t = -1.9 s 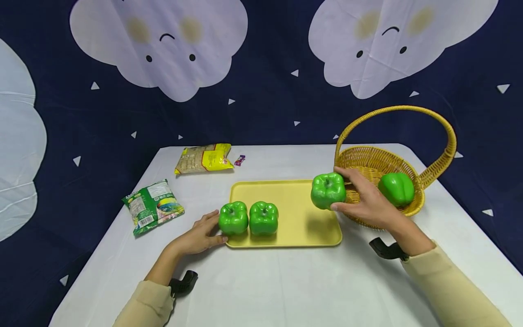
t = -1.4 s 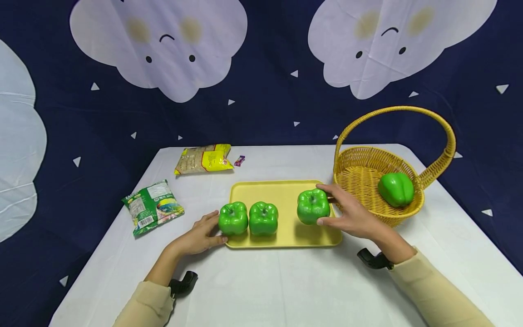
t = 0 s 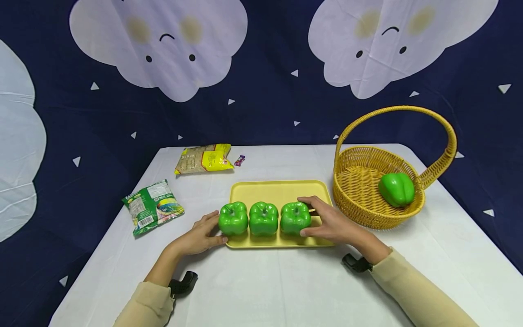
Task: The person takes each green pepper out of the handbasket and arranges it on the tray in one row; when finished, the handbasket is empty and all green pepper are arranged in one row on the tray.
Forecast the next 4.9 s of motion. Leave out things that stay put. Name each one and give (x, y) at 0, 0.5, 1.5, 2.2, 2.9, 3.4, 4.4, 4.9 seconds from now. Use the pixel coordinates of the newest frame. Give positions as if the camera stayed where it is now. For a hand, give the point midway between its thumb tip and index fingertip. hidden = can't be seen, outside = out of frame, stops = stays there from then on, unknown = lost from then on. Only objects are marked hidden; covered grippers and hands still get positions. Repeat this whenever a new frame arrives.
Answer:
right hand: (300, 216) (298, 216) (309, 207) (341, 177) (359, 157) (369, 151) (382, 159) (385, 167)

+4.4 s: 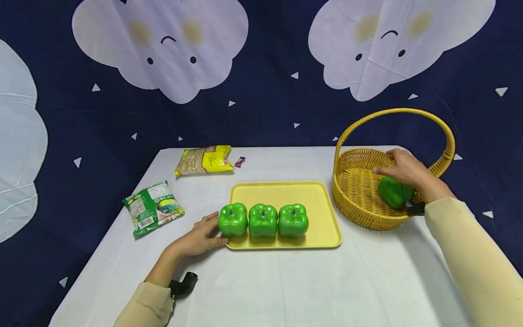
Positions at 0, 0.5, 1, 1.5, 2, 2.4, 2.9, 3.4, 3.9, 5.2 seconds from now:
green bell pepper: (395, 192) (395, 192) (392, 194) (391, 193) (391, 193) (388, 188) (383, 179) (376, 174) (369, 177) (342, 196)
right hand: (381, 161) (384, 168) (378, 174) (375, 180) (377, 181) (376, 179) (372, 170) (371, 163) (368, 167) (346, 191)

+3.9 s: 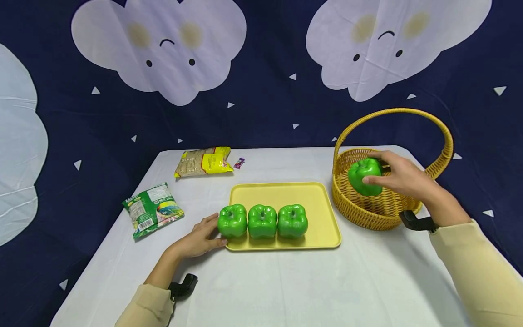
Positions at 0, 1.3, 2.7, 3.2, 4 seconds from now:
green bell pepper: (366, 177) (338, 196) (325, 217) stops
right hand: (366, 167) (345, 191) (331, 211) (328, 214) (326, 215)

